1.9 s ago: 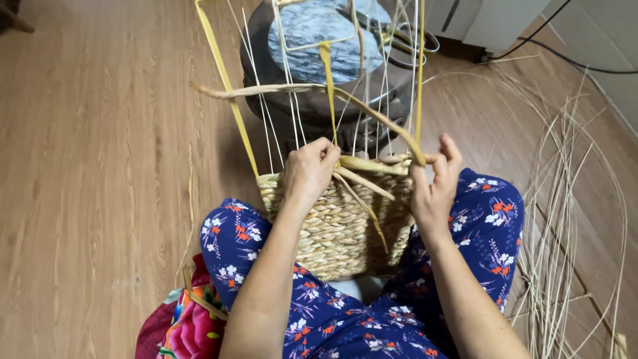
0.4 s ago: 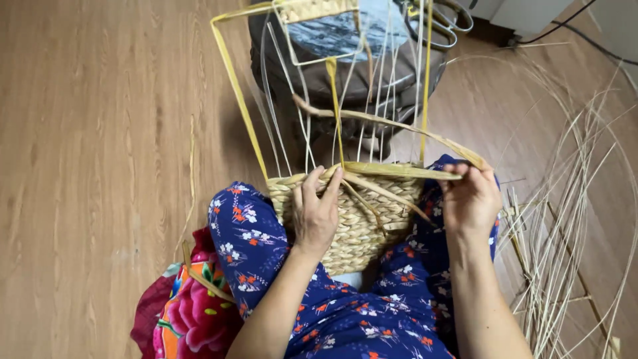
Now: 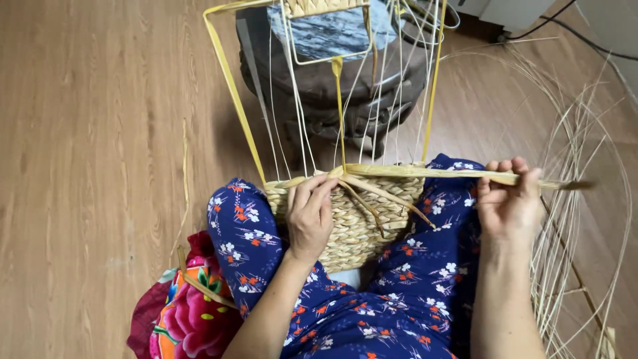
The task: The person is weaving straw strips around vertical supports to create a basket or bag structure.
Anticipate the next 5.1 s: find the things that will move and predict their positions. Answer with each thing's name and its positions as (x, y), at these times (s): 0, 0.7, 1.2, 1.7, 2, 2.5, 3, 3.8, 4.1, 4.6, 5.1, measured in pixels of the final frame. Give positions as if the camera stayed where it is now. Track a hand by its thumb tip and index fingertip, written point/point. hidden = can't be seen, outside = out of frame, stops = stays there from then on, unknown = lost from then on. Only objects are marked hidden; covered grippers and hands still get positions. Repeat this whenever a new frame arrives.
thick golden straw strip: (469, 175) (442, 169) (443, 225) (423, 215) (419, 226) (479, 216) (464, 225) (454, 131) (460, 201) (496, 207) (489, 203)
left hand: (328, 191)/(334, 178) (346, 177)/(358, 160) (355, 167)/(349, 163) (358, 159)/(357, 161) (360, 161)/(366, 153) (369, 171)/(371, 163) (365, 167)/(367, 170) (362, 171)/(361, 158) (358, 163)/(360, 160) (376, 165)/(383, 160) (379, 164)/(372, 156)
right hand: (541, 170)/(517, 164) (376, 193)/(383, 186) (377, 181)/(374, 164) (378, 183)/(376, 172) (392, 171)/(404, 162) (397, 191)/(400, 184) (384, 167)/(388, 168) (381, 158)/(383, 125) (431, 150)/(420, 158) (410, 177)/(415, 162) (408, 165)/(430, 158)

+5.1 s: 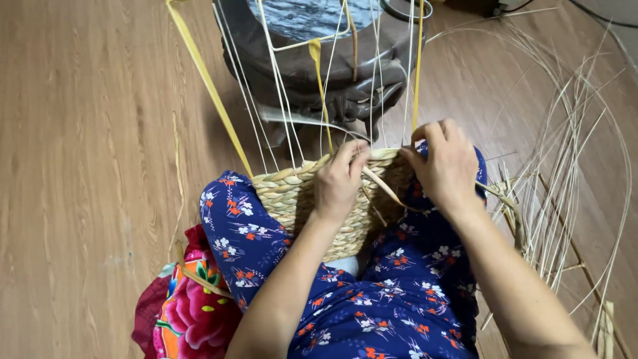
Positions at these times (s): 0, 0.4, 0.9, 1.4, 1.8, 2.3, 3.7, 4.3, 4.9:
thick golden straw strip: (483, 187) (469, 180) (469, 168) (484, 197) (489, 205) (454, 196) (533, 143) (450, 147) (484, 155)
left hand: (369, 151)/(362, 144) (369, 155)/(371, 149) (369, 150)/(366, 147) (377, 151)/(379, 145) (358, 152)/(354, 145) (374, 144)/(376, 140) (387, 139)/(391, 138) (390, 139)/(386, 137) (394, 147)/(387, 143)
right hand: (400, 151)/(422, 143) (392, 172)/(389, 163) (388, 156)/(386, 144) (392, 165)/(392, 149) (401, 151)/(407, 145) (407, 185)/(409, 168) (421, 148)/(429, 140) (387, 187)/(404, 168) (415, 141)/(412, 132)

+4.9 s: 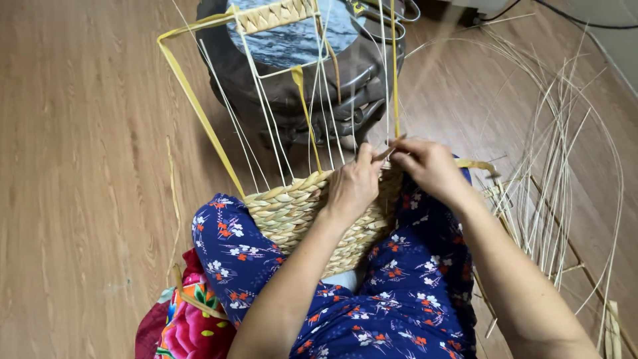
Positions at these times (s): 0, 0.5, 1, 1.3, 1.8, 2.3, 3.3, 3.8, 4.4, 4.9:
woven straw basket on wire frame: (324, 204) (323, 205) (322, 205) (323, 204) (323, 198) (323, 182) stops
thick golden straw strip: (464, 164) (474, 168) (471, 170) (469, 169) (465, 171) (467, 172) (475, 174) stops
left hand: (378, 161)/(370, 158) (379, 156)/(381, 148) (381, 151)/(378, 139) (336, 164)/(321, 144) (233, 183)/(225, 163) (228, 162)/(224, 141) (221, 294)/(223, 296) (225, 278)/(226, 286) (215, 294)/(211, 297) (208, 286)/(206, 286)
right hand: (397, 154)/(394, 146) (399, 158)/(395, 140) (395, 154)/(402, 151) (397, 152)/(395, 147) (396, 152)/(396, 145) (402, 132)/(397, 130) stops

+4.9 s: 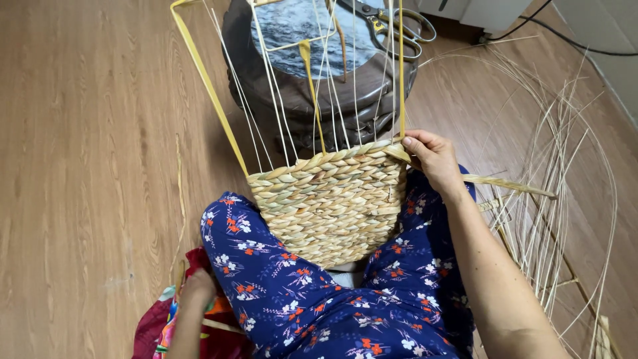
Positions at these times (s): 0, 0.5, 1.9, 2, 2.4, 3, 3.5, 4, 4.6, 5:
thick golden straw strip: (478, 179) (476, 180) (462, 180) (465, 181) (485, 188) (460, 179) (446, 174) (450, 186) (497, 92) (405, 94)
long pale straw strip: hidden hidden (372, 189) (370, 192) (378, 182) (569, 168) (519, 157) (504, 158) (507, 163) (499, 165)
long tapered straw strip: hidden hidden (290, 229) (290, 229) (359, 232) (377, 239) stops
left hand: (208, 281)/(206, 281) (190, 254)/(192, 255) (391, 133)/(378, 125) (395, 140)/(381, 135) (386, 135)/(381, 131) (392, 141)/(387, 135) (387, 152)/(382, 147) (393, 132)/(384, 127) (399, 138)/(392, 137) (395, 140)/(388, 138)
right hand: (406, 139)/(398, 136) (404, 140)/(398, 134) (391, 150)/(392, 143) (389, 148)/(390, 144) (428, 133)/(422, 127) (484, 142)/(486, 130) (392, 144)/(393, 130) (409, 178)/(414, 167) (523, 83)/(539, 71) (395, 125)/(402, 111)

